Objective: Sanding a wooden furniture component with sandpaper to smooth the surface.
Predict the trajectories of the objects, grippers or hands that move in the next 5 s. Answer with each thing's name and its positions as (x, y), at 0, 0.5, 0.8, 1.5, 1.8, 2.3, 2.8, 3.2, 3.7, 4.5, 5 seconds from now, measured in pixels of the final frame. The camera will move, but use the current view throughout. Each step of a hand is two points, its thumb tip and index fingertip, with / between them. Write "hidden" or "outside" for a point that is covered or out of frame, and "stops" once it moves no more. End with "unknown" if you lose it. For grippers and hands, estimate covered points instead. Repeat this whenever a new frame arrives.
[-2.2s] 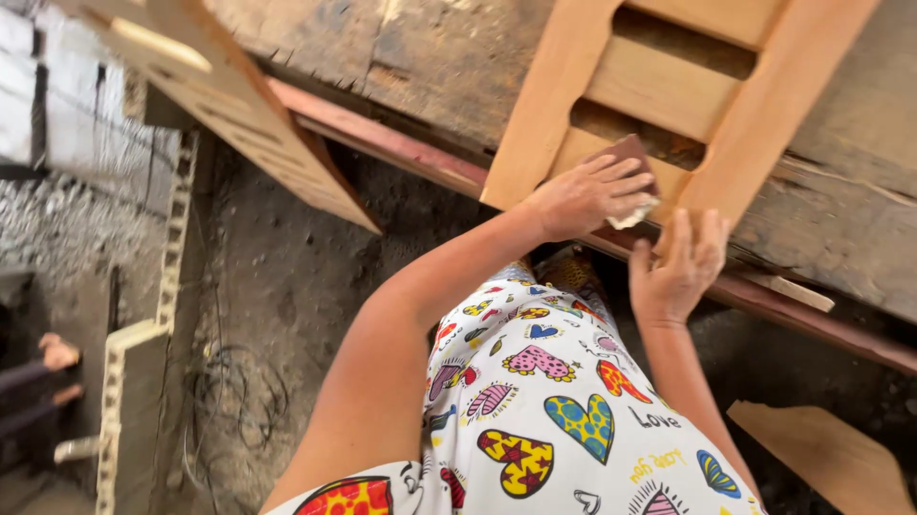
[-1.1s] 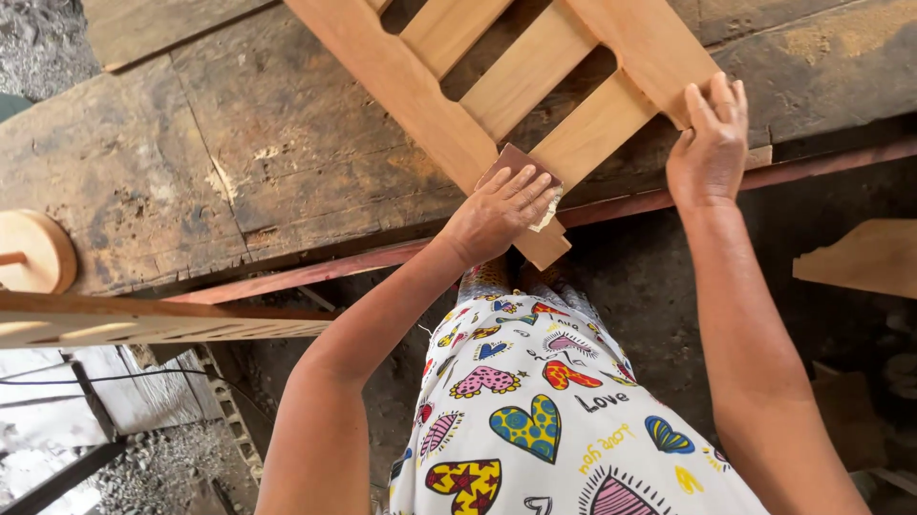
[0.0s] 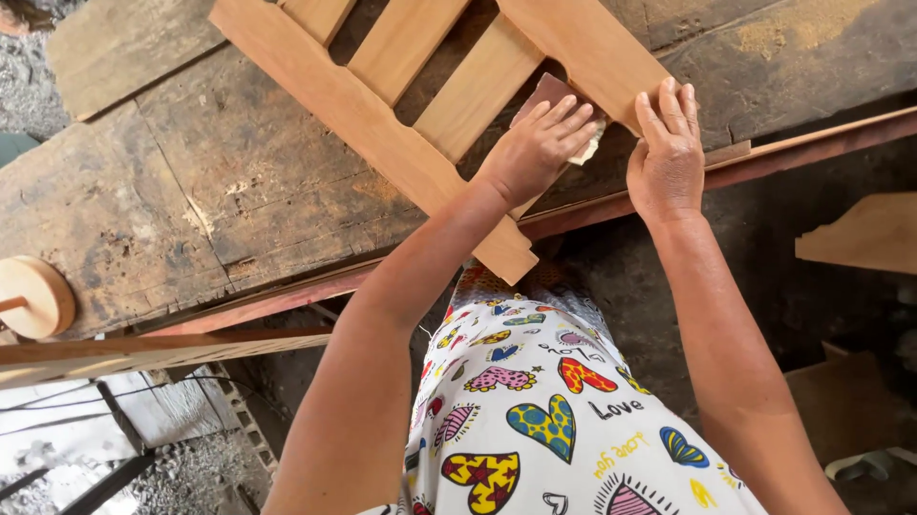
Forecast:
slatted wooden panel: (444, 60) (443, 57) (445, 56) (465, 41) (452, 47) (440, 53) (421, 79) (416, 103) (427, 104) (427, 102) (432, 108)
folded brown sandpaper: (563, 117) (531, 141) (504, 170) (525, 140) (343, 202) (297, 280) (285, 267) (278, 248) (372, 234) (445, 197) (505, 182)
left hand: (571, 151)/(596, 124) (535, 173)/(572, 148) (507, 202)/(545, 176) (526, 162)/(537, 130) (357, 216)/(347, 193) (299, 286)/(298, 266) (287, 274)/(287, 253) (290, 262)/(277, 239) (378, 243)/(377, 222) (449, 218)/(456, 194) (505, 205)/(504, 171)
right hand: (654, 140)/(642, 95) (648, 134)/(641, 92) (651, 136)/(642, 93) (696, 77)/(680, 60) (469, 134)/(458, 90) (411, 170)/(398, 99) (430, 209)/(391, 160) (465, 223)/(417, 191) (514, 213)/(513, 163) (537, 209)/(533, 175) (553, 211)/(543, 174)

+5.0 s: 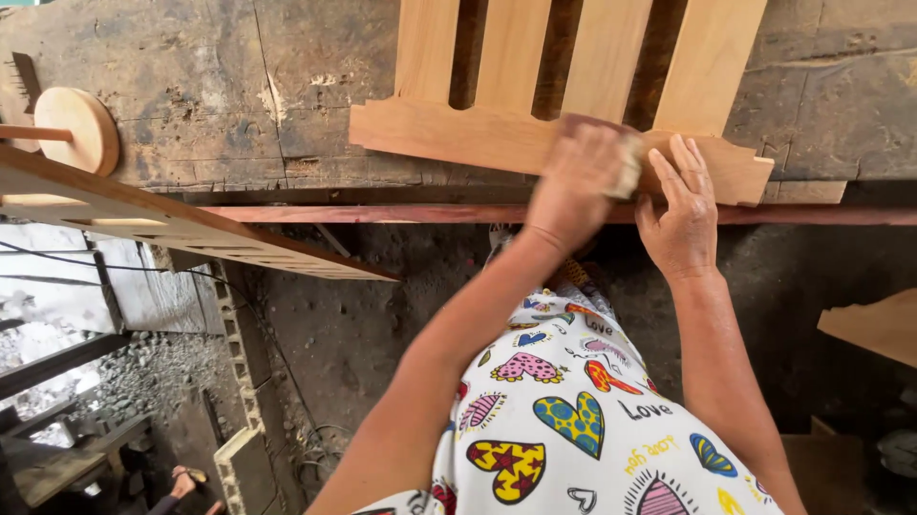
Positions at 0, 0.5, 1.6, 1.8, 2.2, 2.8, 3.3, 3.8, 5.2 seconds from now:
folded brown sandpaper: (603, 153) (363, 130) (663, 178) (676, 183) (379, 136) (419, 133) (583, 170) (457, 152) (538, 151)
left hand: (593, 177)/(608, 140) (393, 138)/(382, 114) (653, 207)/(678, 172) (655, 207)/(696, 179) (416, 140)/(396, 118) (438, 156)/(438, 123) (577, 197)/(596, 180) (466, 183)/(483, 159) (544, 176)/(545, 145)
right hand: (646, 196)/(654, 152) (662, 200)/(670, 157) (709, 211)/(730, 165) (714, 210)/(735, 165) (710, 213)/(732, 168) (704, 213)/(730, 167) (666, 231)/(702, 190) (686, 212)/(722, 175) (668, 213)/(689, 170)

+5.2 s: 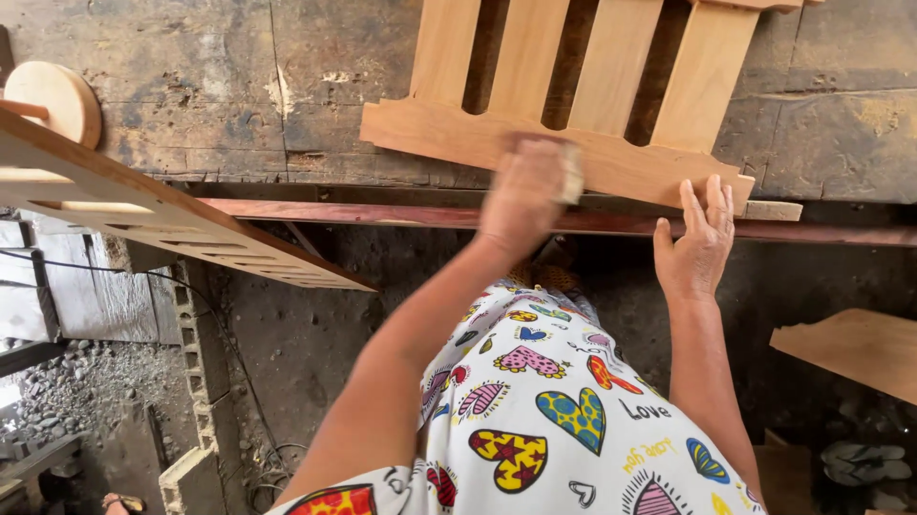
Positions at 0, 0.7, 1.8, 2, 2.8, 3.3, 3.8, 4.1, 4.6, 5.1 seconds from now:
slatted wooden panel: (573, 60) (570, 64) (570, 71) (572, 67) (570, 69) (569, 67) (562, 67) (558, 68) stops
folded brown sandpaper: (547, 163) (453, 137) (552, 171) (373, 130) (393, 126) (610, 169) (607, 175) (634, 176) (570, 162) (719, 188)
left hand: (550, 187)/(554, 157) (470, 151)/(462, 125) (548, 192)/(565, 168) (409, 146)/(398, 120) (423, 147)/(419, 115) (629, 219)/(632, 164) (425, 132)/(401, 95) (431, 139)/(402, 101) (446, 173)/(414, 124) (445, 171)/(416, 123)
right hand: (664, 226)/(685, 187) (664, 224)/(682, 185) (661, 230)/(685, 187) (662, 227)/(686, 185) (661, 233)/(689, 189) (635, 211)/(644, 175) (549, 205)/(562, 164) (585, 194)/(604, 157) (520, 182)/(534, 148) (673, 190)/(695, 169)

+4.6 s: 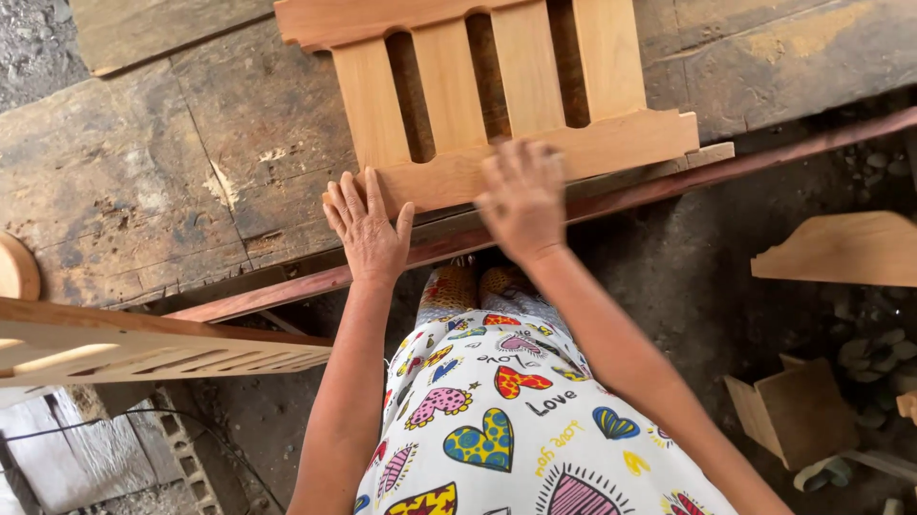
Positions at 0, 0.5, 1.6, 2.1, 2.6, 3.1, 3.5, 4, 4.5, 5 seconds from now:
folded brown sandpaper: (526, 162) (667, 144) (473, 193) (612, 156) (666, 143) (476, 196) (690, 150) (550, 180) (557, 174) (675, 150)
right hand: (486, 195)/(489, 159) (627, 159)/(639, 134) (446, 221)/(446, 193) (570, 163)/(581, 140) (631, 155)/(637, 132) (449, 223)/(447, 196) (654, 155)/(669, 134) (509, 201)/(507, 177) (517, 190)/(524, 163) (634, 162)/(646, 140)

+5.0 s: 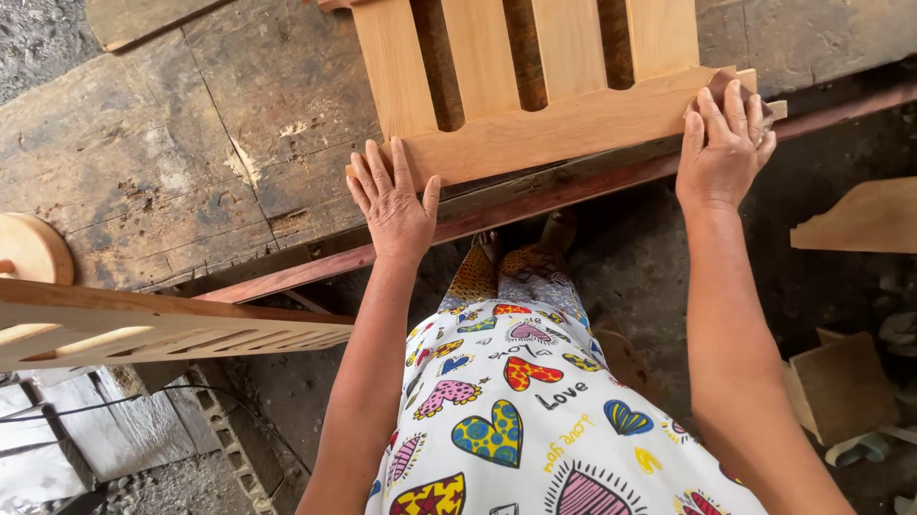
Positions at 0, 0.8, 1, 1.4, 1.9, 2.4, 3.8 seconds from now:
folded brown sandpaper: (731, 103) (736, 103) (619, 139) (681, 124) (504, 165) (726, 97) (708, 106)
right hand: (682, 118)/(697, 93) (689, 120)/(703, 94) (573, 156)/(582, 132) (623, 141)/(630, 113) (465, 202)/(468, 164) (674, 115)/(698, 79) (653, 127)/(669, 91)

